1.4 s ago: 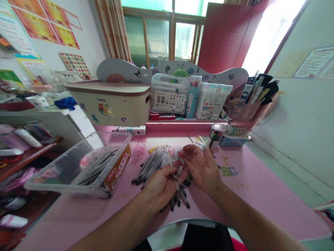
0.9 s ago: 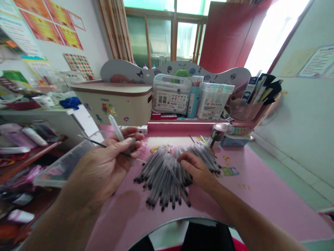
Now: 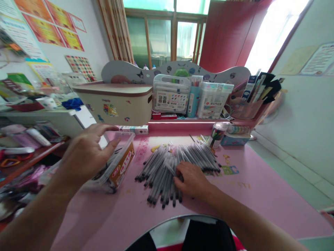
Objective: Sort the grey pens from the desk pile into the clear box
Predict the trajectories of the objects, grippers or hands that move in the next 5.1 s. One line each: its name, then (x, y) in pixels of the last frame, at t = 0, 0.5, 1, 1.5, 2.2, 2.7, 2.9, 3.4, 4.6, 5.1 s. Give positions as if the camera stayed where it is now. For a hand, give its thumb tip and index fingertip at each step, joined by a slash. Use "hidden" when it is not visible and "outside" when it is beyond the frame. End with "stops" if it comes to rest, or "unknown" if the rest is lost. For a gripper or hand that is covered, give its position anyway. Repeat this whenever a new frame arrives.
grey gel pen: hidden (185, 180) (166, 152) (167, 155) (165, 154) (161, 174) (159, 175) (168, 156) stops
left hand: (121, 138)/(120, 130) (180, 173)/(193, 165) (173, 156)/(174, 154) (176, 159)/(176, 158) (173, 157)/(172, 157) (172, 164)/(173, 163) (172, 167)/(174, 166) (170, 155)/(173, 155) (168, 154)/(171, 154) (164, 151)/(166, 152)
right hand: (176, 178)/(178, 179) (178, 163)/(176, 164) (181, 162)/(180, 158) (177, 165)/(170, 163) (175, 166)/(168, 162) (182, 153)/(184, 164) (181, 155)/(185, 167) (183, 152)/(187, 162) (181, 156)/(185, 164) (181, 158)/(185, 158)

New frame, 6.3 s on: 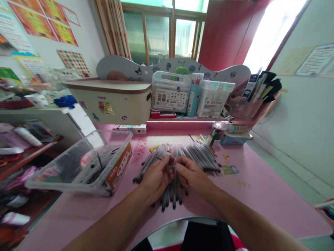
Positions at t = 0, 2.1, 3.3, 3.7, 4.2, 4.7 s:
grey gel pen: hidden hidden hidden (173, 151) (168, 151) (166, 153)
right hand: (175, 164)/(176, 168) (179, 172)/(181, 169) (185, 164)/(183, 164) (191, 157)/(189, 146) (176, 169)/(175, 173) (176, 165)/(176, 172)

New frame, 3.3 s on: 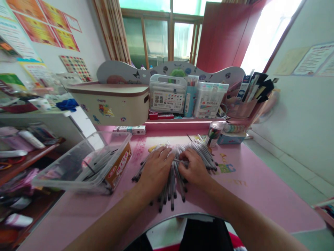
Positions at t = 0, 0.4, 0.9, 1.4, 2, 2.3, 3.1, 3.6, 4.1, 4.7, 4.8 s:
grey gel pen: hidden (170, 150) (165, 150) (163, 152) (163, 152) (163, 152) (165, 154) (166, 155) (167, 156) (165, 154) (163, 153)
left hand: (173, 165)/(179, 160) (172, 157)/(175, 156) (175, 158)/(174, 156) (173, 158)/(173, 157) (171, 158)/(172, 158) (169, 155)/(169, 156) (167, 160)/(170, 153) (164, 151)/(167, 153) (164, 151)/(167, 153) (161, 149)/(164, 152) (160, 148)/(163, 152)
right hand: (182, 163)/(180, 163) (187, 156)/(186, 145) (172, 167)/(172, 171) (172, 164)/(173, 170) (174, 162)/(173, 168) (175, 161)/(172, 171) (180, 152)/(186, 163) (179, 155)/(180, 159) (179, 154)/(181, 162) (178, 159)/(182, 158) (181, 162)/(182, 156)

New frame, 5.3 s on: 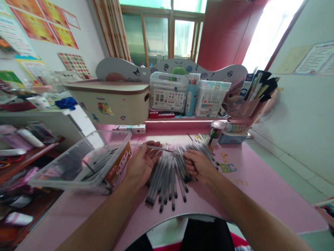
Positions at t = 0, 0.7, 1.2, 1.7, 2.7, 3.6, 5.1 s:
grey gel pen: (152, 147) (164, 161) (173, 178) (173, 179) (101, 142) hidden hidden
left hand: (146, 144)/(152, 144) (165, 152)/(167, 156) (176, 164)/(179, 160) (175, 165)/(177, 159) (100, 149)/(98, 138) (169, 157)/(178, 153) (173, 158)/(173, 157)
right hand: (182, 154)/(188, 158) (176, 158)/(178, 161) (194, 143)/(187, 152) (195, 147)/(182, 155) (184, 156)/(181, 156) (181, 179)/(185, 180) (178, 164)/(175, 170)

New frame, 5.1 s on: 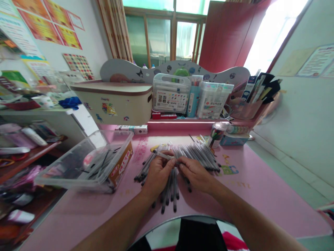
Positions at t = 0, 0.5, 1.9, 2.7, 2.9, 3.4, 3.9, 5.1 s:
grey gel pen: (165, 156) (166, 156) (163, 183) (169, 154) (169, 154) (169, 154) (167, 154) (160, 151)
left hand: (175, 159)/(175, 158) (176, 159)/(176, 164) (180, 167)/(173, 181) (170, 151)/(172, 152) (170, 151)/(172, 153) (169, 150)/(171, 152) (169, 150)/(171, 153) (153, 144)/(157, 145)
right hand: (180, 165)/(176, 170) (177, 166)/(174, 172) (182, 155)/(188, 167) (183, 153)/(184, 158) (182, 155)/(185, 160) (183, 155)/(183, 157) (182, 153)/(182, 162) (186, 167)/(190, 171)

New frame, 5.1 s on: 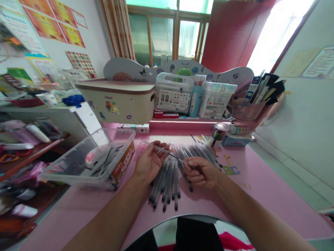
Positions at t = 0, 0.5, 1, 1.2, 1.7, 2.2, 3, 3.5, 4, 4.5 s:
grey gel pen: (162, 150) (164, 150) (176, 171) (180, 175) (173, 167) (97, 123) hidden hidden hidden hidden
left hand: (155, 143)/(159, 144) (172, 154)/(171, 149) (176, 158)/(176, 155) (183, 164)/(183, 157) (176, 162)/(177, 156) (117, 137)/(117, 129) (154, 151)/(160, 146) (181, 157)/(179, 149) (177, 155)/(178, 158) (177, 156)/(177, 160)
right hand: (188, 166)/(192, 171) (186, 169)/(190, 171) (201, 140)/(191, 147) (205, 139)/(190, 147) (208, 140)/(193, 145) (184, 164)/(183, 165) (179, 169)/(175, 171) (181, 161)/(178, 163) (178, 163)/(176, 170) (177, 163)/(175, 171)

